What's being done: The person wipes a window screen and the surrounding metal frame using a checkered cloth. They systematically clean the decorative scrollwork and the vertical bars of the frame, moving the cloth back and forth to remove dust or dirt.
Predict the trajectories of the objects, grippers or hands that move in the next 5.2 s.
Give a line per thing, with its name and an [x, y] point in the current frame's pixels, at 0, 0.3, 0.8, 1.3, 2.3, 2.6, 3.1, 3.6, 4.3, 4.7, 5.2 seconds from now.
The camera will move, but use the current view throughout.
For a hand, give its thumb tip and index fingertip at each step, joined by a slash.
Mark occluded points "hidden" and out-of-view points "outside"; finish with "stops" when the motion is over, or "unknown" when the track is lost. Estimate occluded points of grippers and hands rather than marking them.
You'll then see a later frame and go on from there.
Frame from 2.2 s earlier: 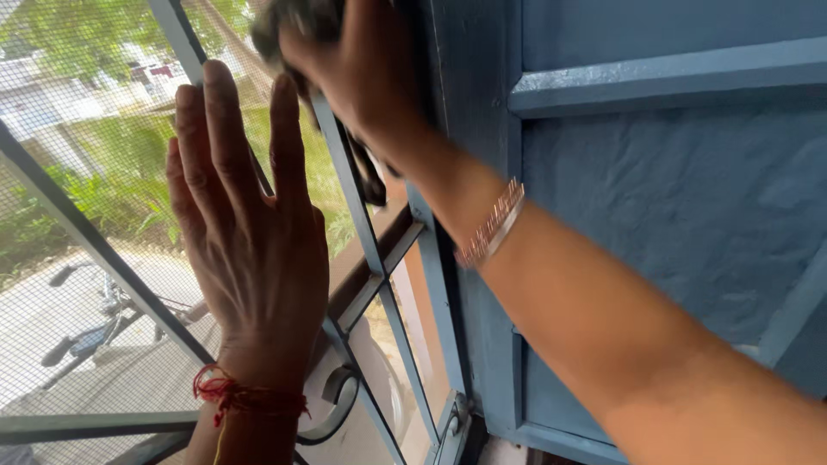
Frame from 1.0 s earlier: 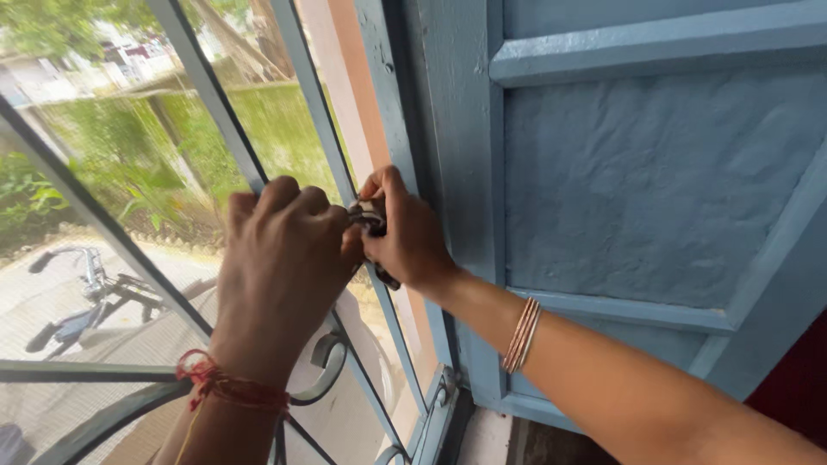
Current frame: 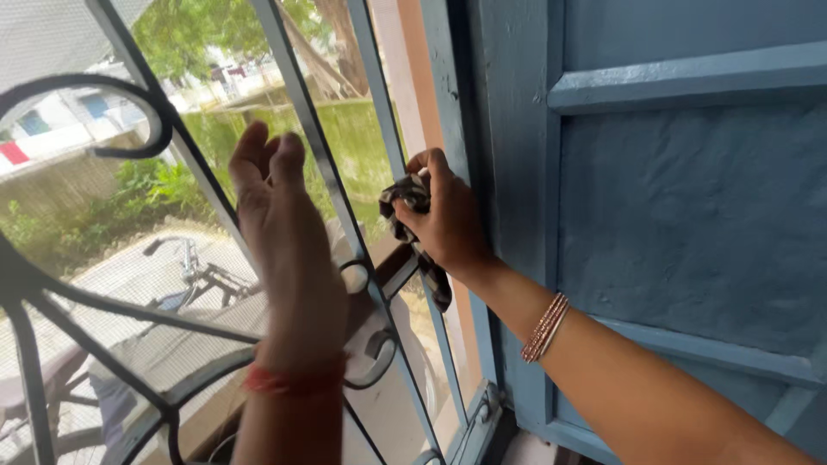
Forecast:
checkered cloth: [411, 220] [411, 222] [361, 110] [404, 176] [391, 154] [413, 208] [371, 65] [395, 156] [404, 171] outside [405, 110]
left hand: [306, 129]/[278, 102] [315, 142]/[277, 124] [301, 152]/[286, 131] [288, 230]/[288, 204] [284, 231]/[243, 207] [326, 222]/[240, 199] [385, 157]/[346, 73] [359, 170]/[309, 101] [362, 183]/[301, 116] [444, 62]/outside [463, 173]/[388, 124]
right hand: [395, 201]/[415, 170] [390, 201]/[407, 168] [335, 79]/[368, 33] [386, 160]/[408, 123] [374, 132]/[401, 103] [396, 184]/[419, 140] [359, 51]/[389, 22] [381, 130]/[405, 83] [385, 149]/[415, 123] outside [392, 103]/[413, 79]

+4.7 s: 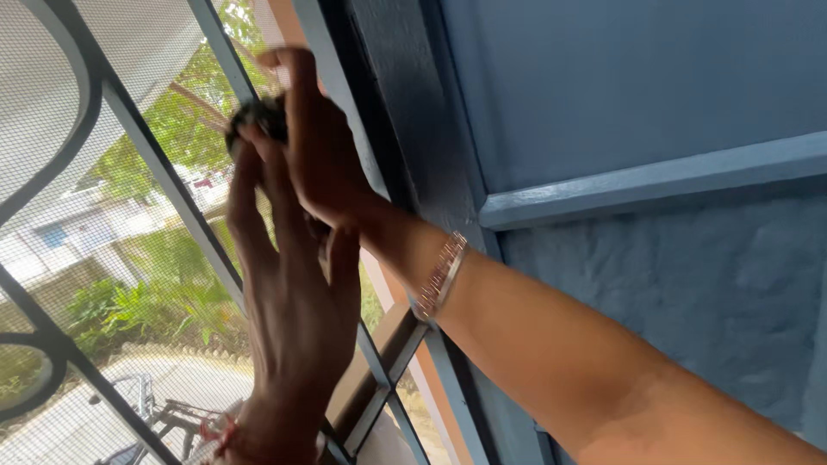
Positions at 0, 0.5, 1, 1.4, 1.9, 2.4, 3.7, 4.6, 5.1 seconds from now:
checkered cloth: [262, 132] [329, 261] [371, 360] [374, 400] [361, 418] [344, 430] [359, 442] [557, 336] [519, 361]
blue wooden window shutter: [659, 278] [659, 278] [659, 278] [659, 278] [659, 278] [659, 278] [659, 278] [665, 264] [628, 311]
left hand: [350, 231]/[271, 161] [394, 314]/[312, 281] [424, 438]/[361, 380] outside/[276, 417] outside/[283, 429] outside/[287, 425] outside/[300, 419] outside/[309, 442] outside/[292, 433]
right hand: [258, 132]/[276, 80] [313, 259]/[333, 230] [363, 373]/[376, 338] [330, 430]/[322, 398] [339, 431]/[331, 410] [352, 433]/[336, 412] [352, 387]/[386, 361] [518, 242]/[525, 196] [475, 272]/[482, 235]

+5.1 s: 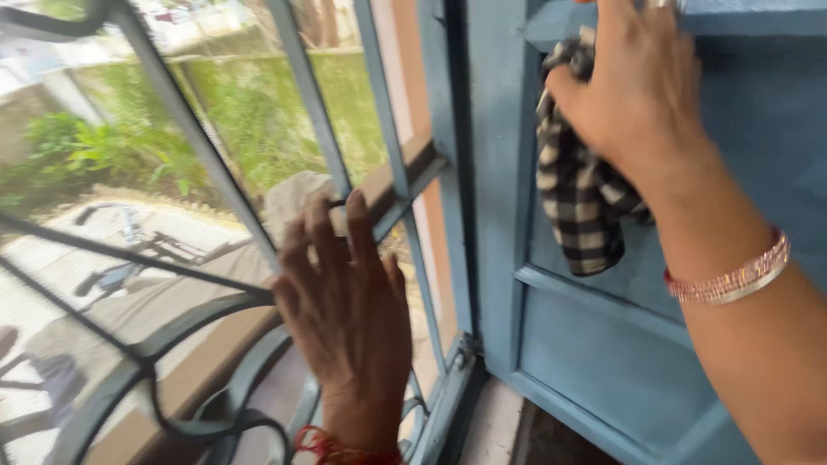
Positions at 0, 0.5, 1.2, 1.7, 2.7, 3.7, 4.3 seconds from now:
checkered cloth: [578, 174] [341, 124] [377, 147] [321, 110] [319, 56] [313, 12] [387, 180]
blue wooden window shutter: [685, 161] [643, 166] stops
left hand: [398, 260]/[348, 194] [399, 254]/[330, 182] [380, 240]/[310, 161] [390, 235]/[319, 159] [427, 142]/[304, 67] outside outside
right hand: [557, 73]/[584, 20] [318, 125]/[328, 98] [357, 141]/[366, 129] [286, 1]/outside [314, 61]/[333, 38] outside [365, 123]/[370, 133]

